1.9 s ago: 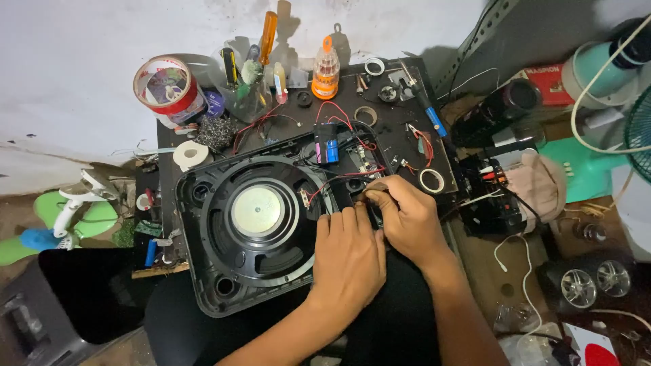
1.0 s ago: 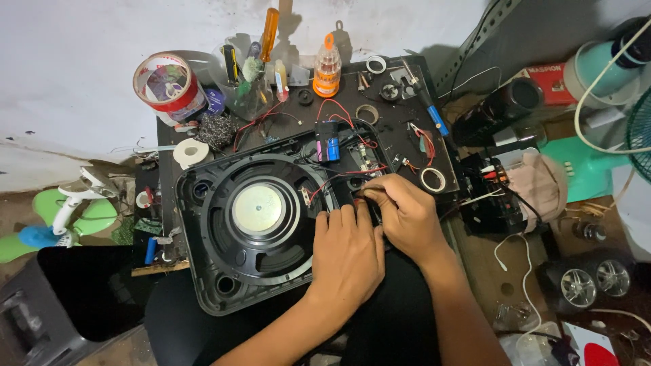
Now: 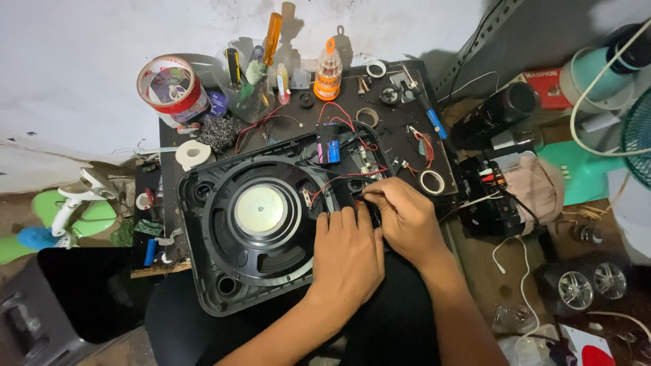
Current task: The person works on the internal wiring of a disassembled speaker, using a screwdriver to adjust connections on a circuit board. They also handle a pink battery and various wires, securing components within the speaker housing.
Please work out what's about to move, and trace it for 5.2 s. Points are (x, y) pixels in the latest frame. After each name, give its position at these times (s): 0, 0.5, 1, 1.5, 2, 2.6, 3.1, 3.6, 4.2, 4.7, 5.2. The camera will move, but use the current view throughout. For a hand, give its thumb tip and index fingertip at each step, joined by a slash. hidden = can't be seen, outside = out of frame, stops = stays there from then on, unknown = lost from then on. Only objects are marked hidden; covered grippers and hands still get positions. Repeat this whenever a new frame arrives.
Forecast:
flat metal blade: hidden hidden (484, 165) (453, 178) (453, 173) hidden hidden hidden hidden hidden hidden
orange-handled screwdriver: (273, 39) (273, 39) (273, 39) (273, 39) (273, 39) (273, 39) (275, 44) (277, 49) (237, 35) (245, 30) (245, 30)
black speaker housing with woofer: (287, 218) (287, 218) (288, 218) (297, 216) (303, 212) (304, 213) (311, 212) (317, 212) (313, 215) stops
left hand: (381, 231)/(362, 204) (382, 231)/(362, 203) (383, 235)/(362, 204) (386, 237)/(362, 201) (388, 238)/(364, 200) (394, 248)/(367, 204) (387, 245)/(369, 200) (392, 249)/(374, 199) (389, 247)/(371, 212) (384, 245)/(369, 201) (384, 246)/(367, 200)
right hand: (376, 192)/(365, 192) (380, 192)/(368, 193) (489, 163)/(492, 164) (462, 185)/(463, 193) (456, 182)/(463, 188) (352, 91)/(355, 80) (291, 67)/(256, 69) (291, 55)/(273, 31) (242, 47)/(225, 13) (259, 89)/(248, 80) (258, 49)/(248, 48)

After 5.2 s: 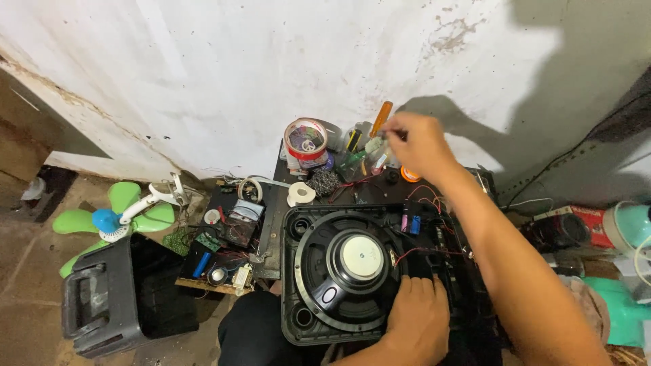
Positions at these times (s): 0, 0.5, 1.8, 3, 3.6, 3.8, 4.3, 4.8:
thin metal screwdriver: (393, 132) (446, 194) (474, 289) (469, 292) (470, 300) (472, 300) (472, 285) (473, 295)
black speaker housing with woofer: (376, 272) (374, 273) (364, 272) stops
right hand: (390, 134)/(382, 131) (436, 193)/(429, 187) (469, 291)/(466, 282) (463, 291)/(463, 285) (462, 296)/(461, 290) (460, 294)/(462, 288) (465, 280)/(460, 279) (465, 292)/(466, 286)

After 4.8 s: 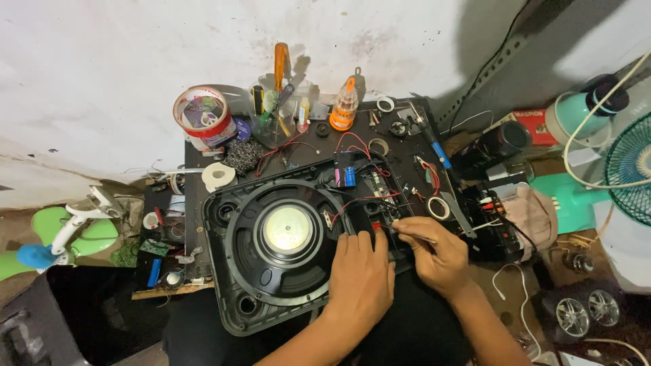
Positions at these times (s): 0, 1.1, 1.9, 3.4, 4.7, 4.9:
thin metal screwdriver: (410, 235) (405, 221) (408, 230) (404, 230) stops
left hand: (393, 267)/(380, 231) (394, 267)/(379, 231) (393, 267)/(379, 231) (394, 267)/(379, 229) (387, 269)/(384, 239) (384, 265)/(382, 246)
right hand: (403, 234)/(402, 228) (400, 218)/(395, 220) (401, 229)/(397, 226) (388, 228)/(387, 224) (391, 223)/(389, 225) (394, 225)/(389, 227)

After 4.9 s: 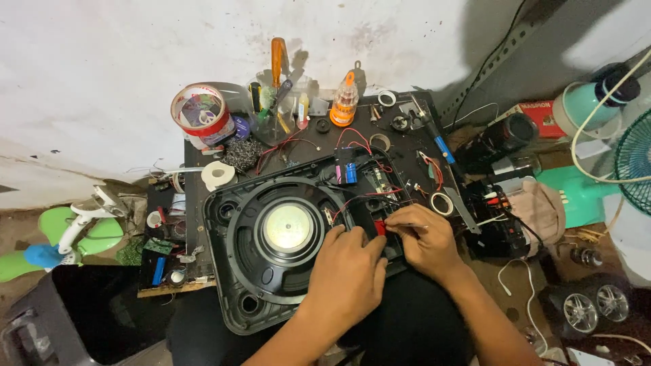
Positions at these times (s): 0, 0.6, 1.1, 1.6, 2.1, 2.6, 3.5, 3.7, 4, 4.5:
thin metal screwdriver: (404, 226) (408, 231) (406, 232) (407, 233) (407, 233) (414, 237) (413, 240) (411, 239) (408, 240) (407, 229)
left hand: (385, 262)/(383, 243) (376, 250)/(365, 254) (370, 236)/(367, 241) (376, 217)/(371, 197) (367, 204)/(372, 196) (364, 196)/(368, 195) (365, 193)/(367, 192) (365, 195)/(367, 194) stops

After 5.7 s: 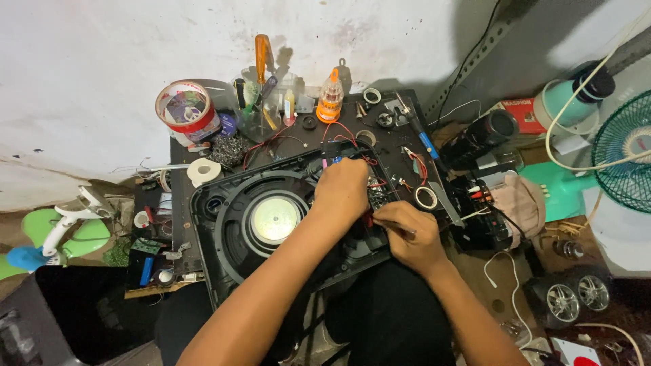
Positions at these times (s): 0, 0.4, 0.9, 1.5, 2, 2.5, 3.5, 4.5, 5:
thin metal screwdriver: (394, 225) (391, 216) (392, 218) (394, 226) (393, 223) (430, 207) (363, 218) (368, 225) (368, 227)
left hand: (352, 192)/(355, 186) (352, 192)/(355, 186) (351, 192)/(355, 187) (351, 189)/(353, 186) (351, 191)/(353, 186) (353, 193)/(354, 187) (324, 188)/(329, 180) stops
right hand: (377, 210)/(372, 219) (377, 207)/(375, 214) (376, 208)/(373, 214) (377, 213)/(374, 220) (378, 211)/(374, 219) (406, 205)/(401, 207) (372, 223)/(372, 218) (371, 220)/(376, 220) (373, 221)/(371, 216)

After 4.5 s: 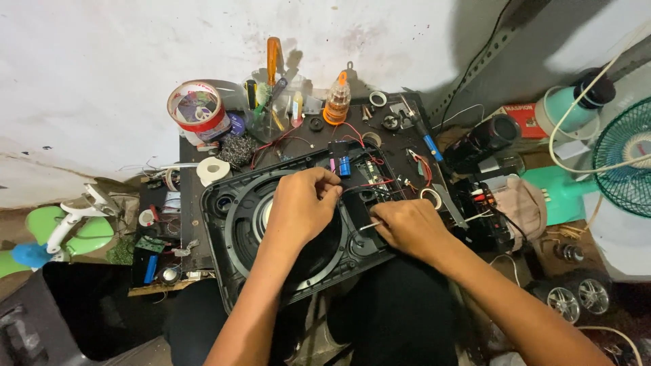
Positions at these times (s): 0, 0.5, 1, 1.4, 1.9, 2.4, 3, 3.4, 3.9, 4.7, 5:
left hand: (332, 190)/(335, 182) (332, 191)/(334, 183) (333, 191)/(336, 184) (339, 195)/(341, 187) (339, 200)/(339, 192) (339, 199)/(340, 192) (352, 198)/(352, 183) (368, 207)/(366, 186) (371, 194)/(373, 193) (381, 191)/(380, 187) (381, 191)/(381, 187)
right hand: (376, 221)/(380, 220) (377, 221)/(376, 216) (374, 223)/(376, 219) (373, 221)/(373, 218) (373, 218)/(370, 214) (375, 222)/(371, 216) (374, 223)/(373, 219) (379, 228)/(383, 228) (382, 226)/(389, 233) (380, 222)/(393, 236) (383, 224)/(398, 238)

